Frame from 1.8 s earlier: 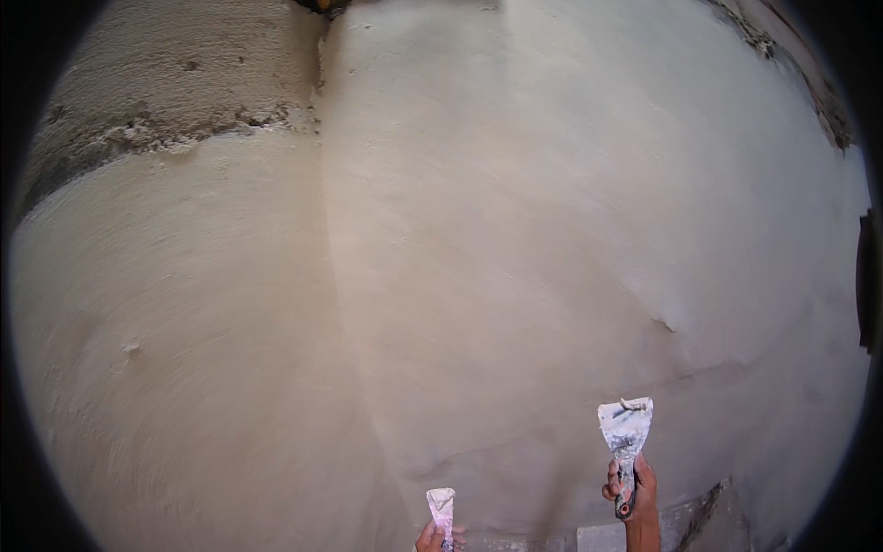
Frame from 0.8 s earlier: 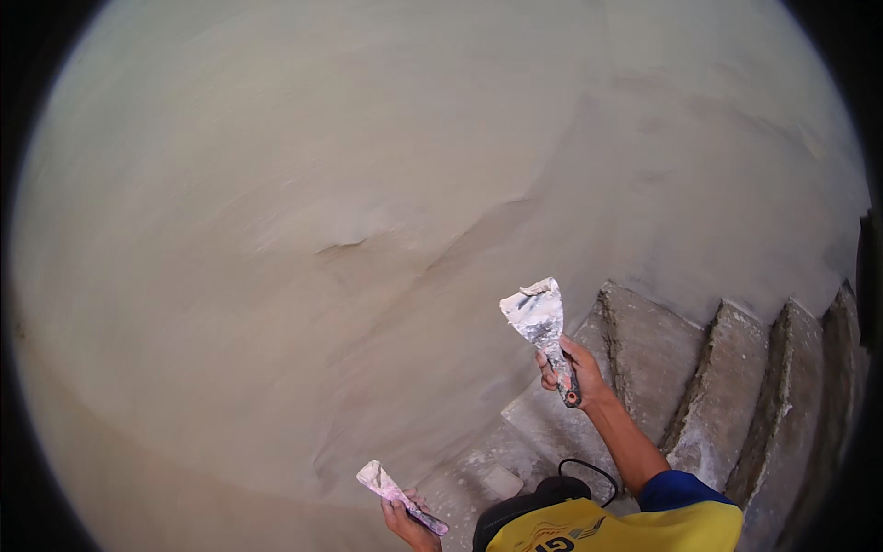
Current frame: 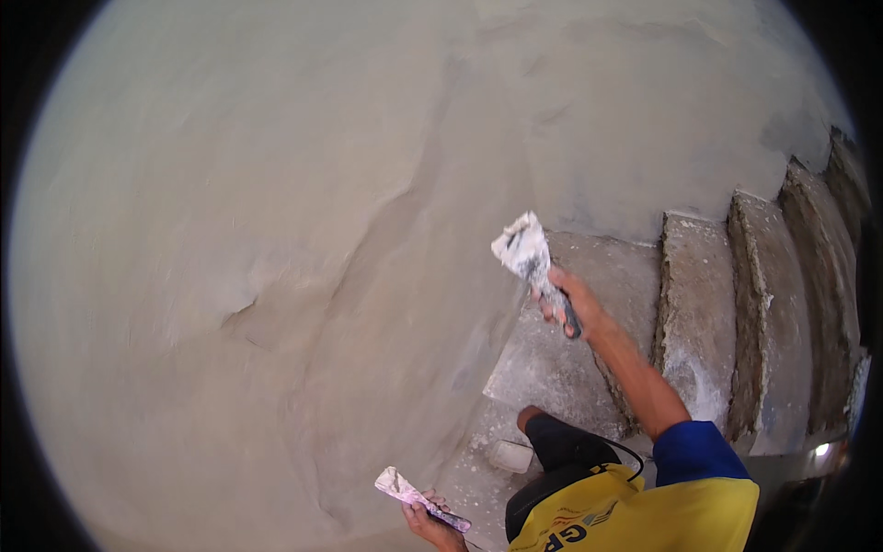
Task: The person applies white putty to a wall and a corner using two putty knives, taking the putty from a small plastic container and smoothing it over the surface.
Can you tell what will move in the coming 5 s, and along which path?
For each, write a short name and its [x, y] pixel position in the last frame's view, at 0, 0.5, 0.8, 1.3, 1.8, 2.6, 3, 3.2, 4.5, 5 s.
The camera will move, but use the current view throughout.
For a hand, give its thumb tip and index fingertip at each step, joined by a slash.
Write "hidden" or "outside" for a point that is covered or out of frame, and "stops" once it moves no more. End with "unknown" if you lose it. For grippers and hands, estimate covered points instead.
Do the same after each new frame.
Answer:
wide putty knife with dark handle: [535, 269] [516, 111] [492, 82] [469, 118] [491, 76] [497, 110] [494, 64] [488, 81] [495, 70] [498, 69]
narrow pinkish putty knife: [418, 500] [411, 504] [399, 470] [393, 462] [401, 462] [405, 449] [411, 458] stops
left hand: [414, 502]/[413, 493] [413, 504]/[414, 497] [418, 479]/[419, 475] [414, 479]/[416, 476] [420, 470]/[418, 468] [426, 464]/[425, 464] [430, 468]/[429, 467] [432, 473]/[431, 473] [437, 473]/[435, 473] [443, 468]/[440, 467]
right hand: [552, 271]/[539, 290] [523, 106]/[509, 114] [494, 77]/[489, 74] [475, 122]/[470, 113] [495, 80]/[488, 80] [499, 106]/[491, 109] [502, 68]/[494, 67] [495, 87]/[488, 84] [497, 67]/[500, 77] [498, 65]/[501, 77]

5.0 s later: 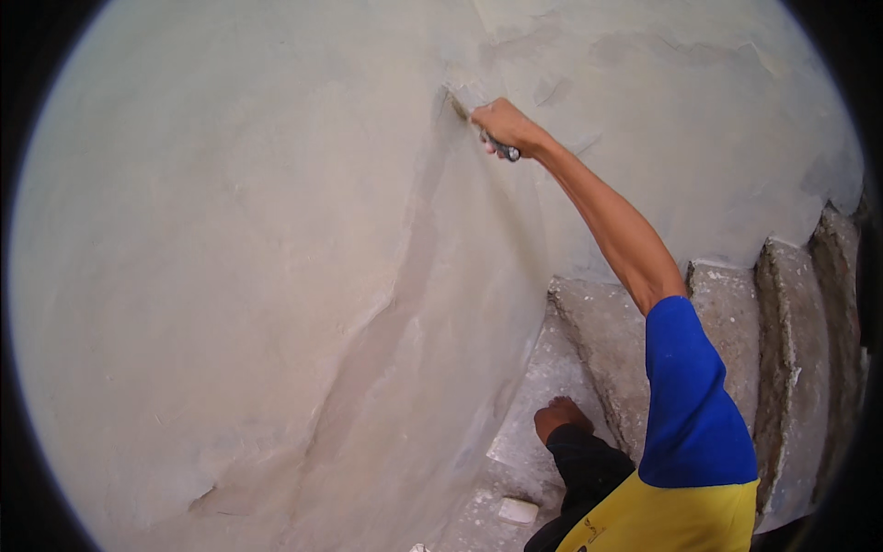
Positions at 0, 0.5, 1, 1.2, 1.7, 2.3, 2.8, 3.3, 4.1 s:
wide putty knife with dark handle: [473, 121] [568, 213] [575, 183] [597, 180] [627, 109] [646, 149] [659, 105] [637, 94] [671, 104]
narrow pinkish putty knife: [418, 548] [457, 494] [474, 435] [446, 410] [454, 384] [469, 373] [495, 347] [500, 342] [501, 341]
left hand: outside [476, 526]/[466, 517] [470, 441]/[475, 434] [441, 414]/[450, 409] [448, 385]/[456, 375] [463, 375]/[468, 367] [490, 348]/[496, 341] [496, 341]/[501, 336] [499, 340]/[503, 333]
right hand: [473, 116]/[480, 132] [575, 206]/[574, 224] [582, 180]/[573, 194] [592, 184]/[594, 176] [611, 124]/[637, 95] [653, 176]/[646, 141] [683, 128]/[660, 98] [662, 121]/[639, 89] [689, 130]/[672, 98]

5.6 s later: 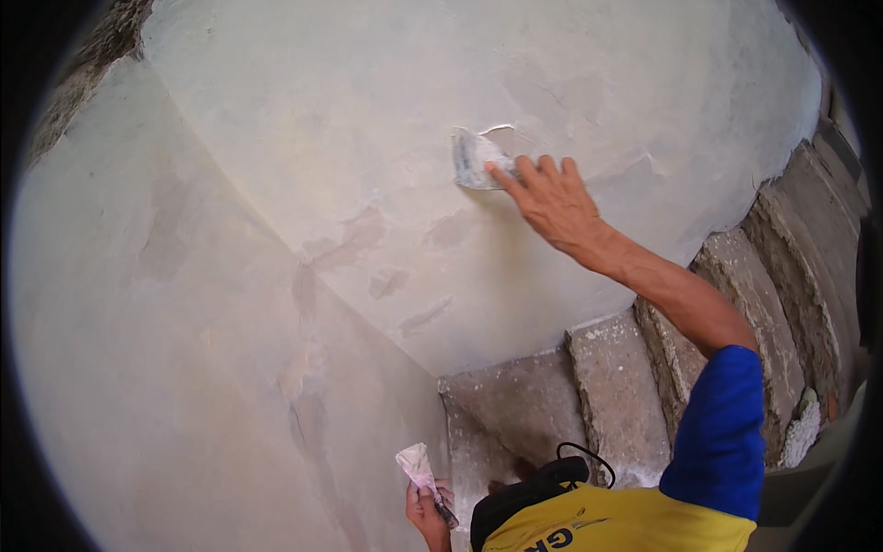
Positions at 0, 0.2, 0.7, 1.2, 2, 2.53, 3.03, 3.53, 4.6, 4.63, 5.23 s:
wide putty knife with dark handle: [493, 167] [552, 159] [542, 169] [503, 211] [509, 179] [524, 182] [519, 188] [452, 200] [447, 202] [445, 207] [471, 240]
narrow pinkish putty knife: [425, 483] [426, 482] [424, 482] [424, 481] [423, 482] [415, 482] [410, 484] [408, 482] [413, 479] [412, 480] [406, 482]
left hand: [423, 486]/[423, 473] [424, 486]/[424, 473] [422, 486]/[421, 473] [422, 486]/[421, 473] [421, 486]/[420, 473] [413, 488]/[413, 475] [409, 489]/[409, 476] [408, 487]/[408, 475] [412, 484]/[414, 473] [411, 484]/[413, 473] [405, 487]/[406, 475]
right hand: [530, 189]/[496, 161] [588, 184]/[556, 155] [547, 207]/[540, 166] [504, 246]/[507, 205] [501, 213]/[505, 173] [503, 195]/[526, 169] [494, 209]/[518, 177] [455, 239]/[453, 192] [449, 229]/[452, 188] [450, 235]/[451, 193] [482, 262]/[469, 225]

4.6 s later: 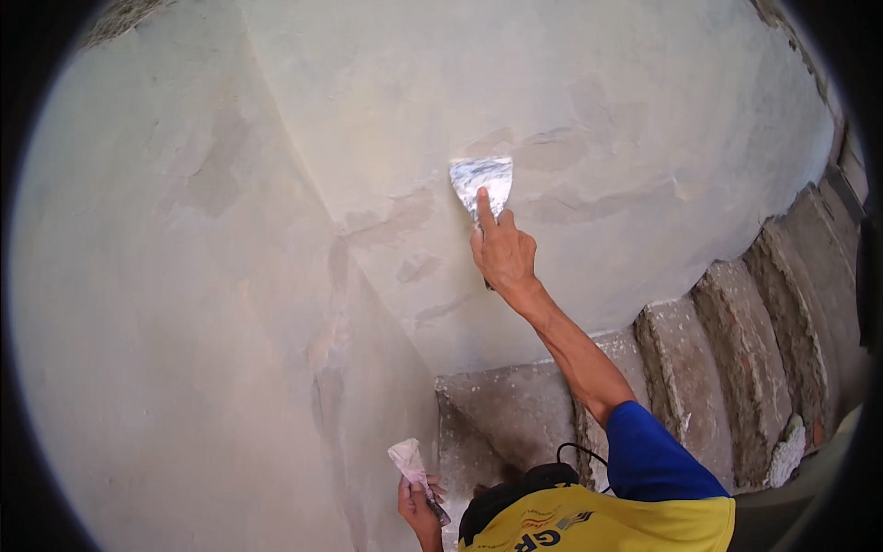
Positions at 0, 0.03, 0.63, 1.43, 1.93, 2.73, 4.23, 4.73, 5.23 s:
wide putty knife with dark handle: [483, 201] [481, 206] [499, 242] [619, 191] [507, 187] [445, 224] [472, 172] [573, 188] [593, 165]
narrow pinkish putty knife: [417, 477] [416, 478] [410, 480] [416, 479] [414, 483] [404, 485] [398, 487] [399, 486] [407, 485]
left hand: [416, 482]/[418, 471] [415, 482]/[417, 471] [409, 485]/[410, 473] [414, 482]/[414, 468] [413, 488]/[412, 475] [404, 490]/[404, 477] [397, 492]/[396, 478] [399, 491]/[398, 476] [407, 489]/[408, 476]
right hand: [482, 229]/[490, 189] [481, 235]/[488, 194] [507, 265]/[501, 228] [628, 221]/[613, 186] [494, 224]/[506, 186] [438, 245]/[460, 209] [506, 201]/[475, 172] [587, 217]/[563, 186] [623, 191]/[597, 164]

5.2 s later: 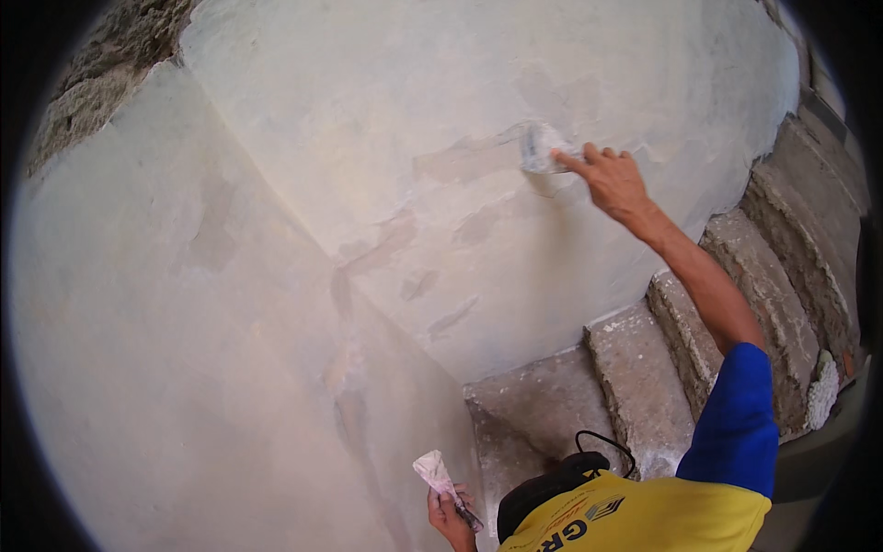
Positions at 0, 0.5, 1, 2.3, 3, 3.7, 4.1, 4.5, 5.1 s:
wide putty knife with dark handle: [556, 155] [559, 320] [505, 367] [546, 123] [594, 131] [524, 168] [532, 134] [589, 116] [595, 110]
narrow pinkish putty knife: [444, 487] [463, 401] [465, 384] [442, 441] [454, 428] [452, 436] [449, 441] stops
left hand: [444, 491]/[445, 479] [458, 412]/[463, 393] [465, 405]/[461, 381] [439, 447]/[446, 440] [453, 432]/[458, 424] [452, 440]/[456, 431] stops
right hand: [590, 172]/[559, 153] [583, 332]/[566, 312] [540, 391]/[509, 366] [563, 151]/[549, 117] [585, 153]/[591, 125] [532, 187]/[530, 157] [543, 156]/[541, 127] [604, 146]/[588, 114] [582, 132]/[592, 106]

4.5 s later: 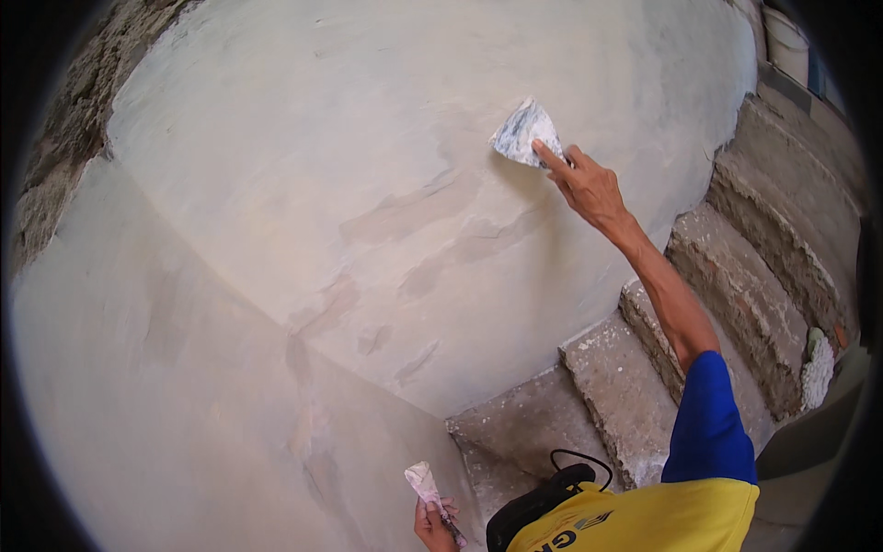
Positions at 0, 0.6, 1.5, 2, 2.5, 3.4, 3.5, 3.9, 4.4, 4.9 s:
wide putty knife with dark handle: [538, 146] [544, 140] [539, 195] [548, 210] [571, 270] [581, 211] [584, 228] [597, 207] [534, 244] [586, 201]
narrow pinkish putty knife: [430, 498] [435, 497] [433, 506] [437, 501] [440, 503] [447, 497] [449, 491] [443, 498] [430, 508] [431, 508]
left hand: [432, 503]/[430, 492] [434, 501]/[436, 490] [432, 509]/[434, 498] [437, 505]/[439, 494] [437, 504]/[437, 493] [444, 498]/[443, 490] [448, 494]/[448, 486] [440, 501]/[442, 491] [426, 510]/[432, 502] [427, 511]/[432, 501]
right hand: [557, 178]/[536, 145] [532, 168]/[541, 135] [528, 222]/[530, 191] [536, 232]/[541, 200] [570, 290]/[574, 258] [591, 235]/[581, 203] [593, 252]/[584, 221] [593, 220]/[600, 201] [525, 260]/[537, 233] [579, 212]/[588, 198]

